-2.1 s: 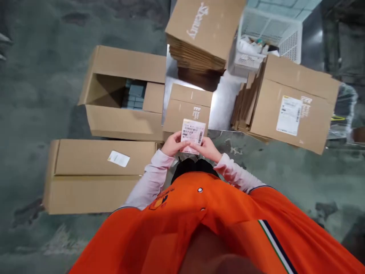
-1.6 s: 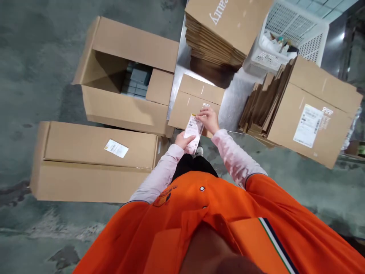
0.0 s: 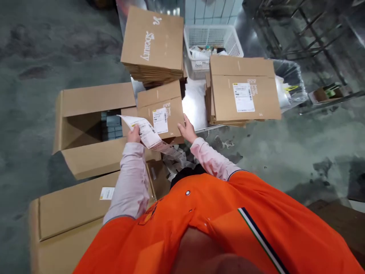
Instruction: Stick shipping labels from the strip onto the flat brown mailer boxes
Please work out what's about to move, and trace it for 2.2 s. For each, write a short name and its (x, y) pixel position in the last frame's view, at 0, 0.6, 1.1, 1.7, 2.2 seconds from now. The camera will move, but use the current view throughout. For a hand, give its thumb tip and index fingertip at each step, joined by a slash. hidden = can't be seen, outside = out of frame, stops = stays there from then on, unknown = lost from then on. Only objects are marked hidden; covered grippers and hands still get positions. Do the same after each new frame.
strip of shipping labels: (146, 132) (165, 136) (163, 154) (163, 162) (147, 136)
flat brown mailer box: (161, 111) (243, 87) stops
left hand: (139, 122)/(142, 127) (163, 152)/(162, 144) (162, 148)/(163, 151) (164, 166)/(166, 165) (147, 137)/(147, 137)
right hand: (177, 125)/(178, 114) (188, 148)/(187, 132) (159, 149)/(164, 148) (157, 123)/(162, 111) (175, 141)/(174, 136)

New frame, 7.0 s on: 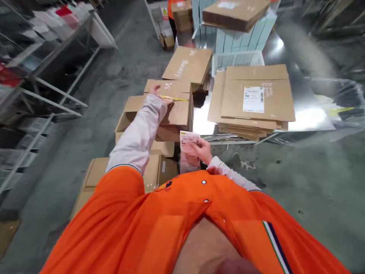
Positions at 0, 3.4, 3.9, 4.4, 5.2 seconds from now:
strip of shipping labels: (189, 149) hidden hidden (200, 113) (184, 128)
yellow plastic strap: hidden (340, 141) (347, 81) (334, 102) (334, 102)
right hand: (188, 144)/(188, 143) (352, 146)/(347, 152) (341, 95)/(344, 97) (334, 85)/(336, 78) (180, 125)/(181, 124)

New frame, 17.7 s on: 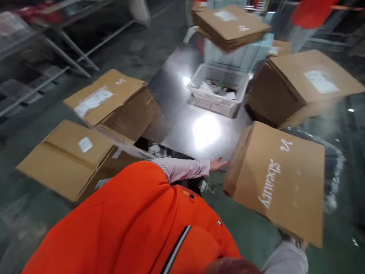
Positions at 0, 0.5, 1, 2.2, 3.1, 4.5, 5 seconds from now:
strip of shipping labels: (94, 103) (94, 103) (98, 113) hidden (70, 125) (55, 66) (70, 113)
flat Sbeauty mailer box: (106, 95) (106, 95) (106, 95) (103, 85) (70, 116) hidden hidden
flat Sbeauty mailer box: hidden hidden hidden hidden (51, 89) (118, 86) (79, 116)

